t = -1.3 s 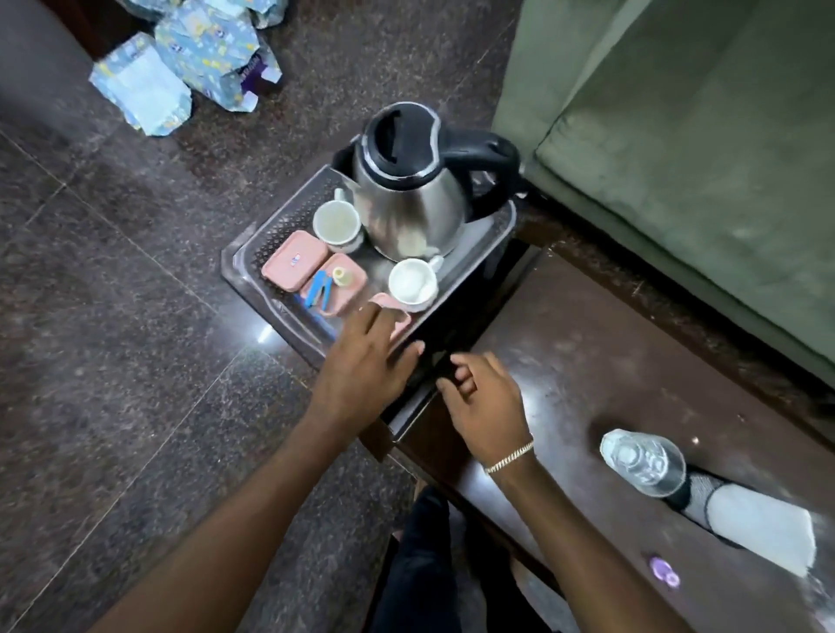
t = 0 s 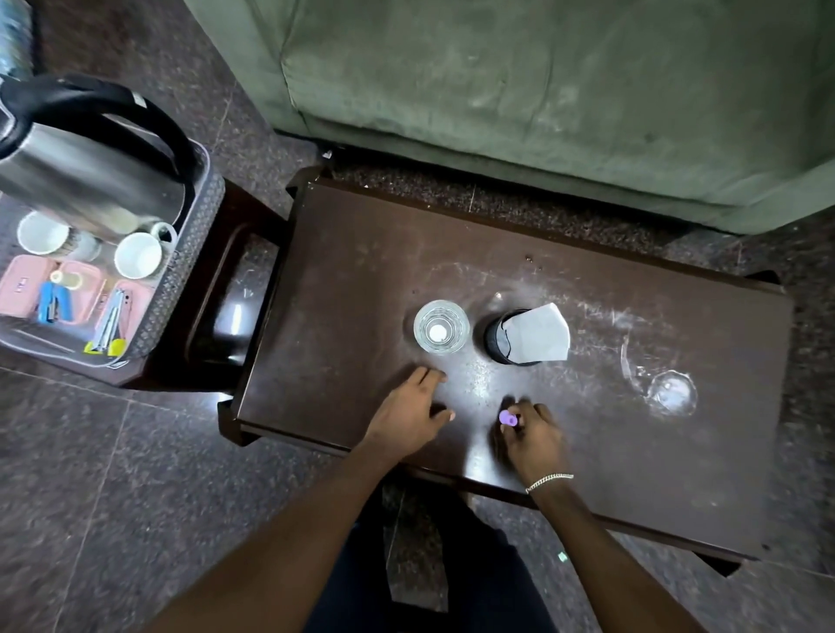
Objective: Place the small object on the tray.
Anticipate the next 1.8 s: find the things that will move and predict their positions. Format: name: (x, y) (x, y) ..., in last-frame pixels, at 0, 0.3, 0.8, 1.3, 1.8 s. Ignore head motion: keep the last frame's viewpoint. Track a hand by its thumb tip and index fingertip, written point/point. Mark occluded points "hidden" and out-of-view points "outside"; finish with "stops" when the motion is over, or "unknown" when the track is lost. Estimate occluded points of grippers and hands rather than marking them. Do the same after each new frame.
small purple bottle: (509, 419) (483, 408) (344, 370) outside outside
left hand: (453, 412)/(444, 378) (471, 431)/(474, 399) (377, 381)/(378, 362) (120, 318)/(108, 300) (16, 309)/(8, 298)
right hand: (506, 424)/(511, 417) (481, 416)/(483, 405) (385, 382)/(380, 367) (111, 308)/(99, 289) outside/(4, 288)

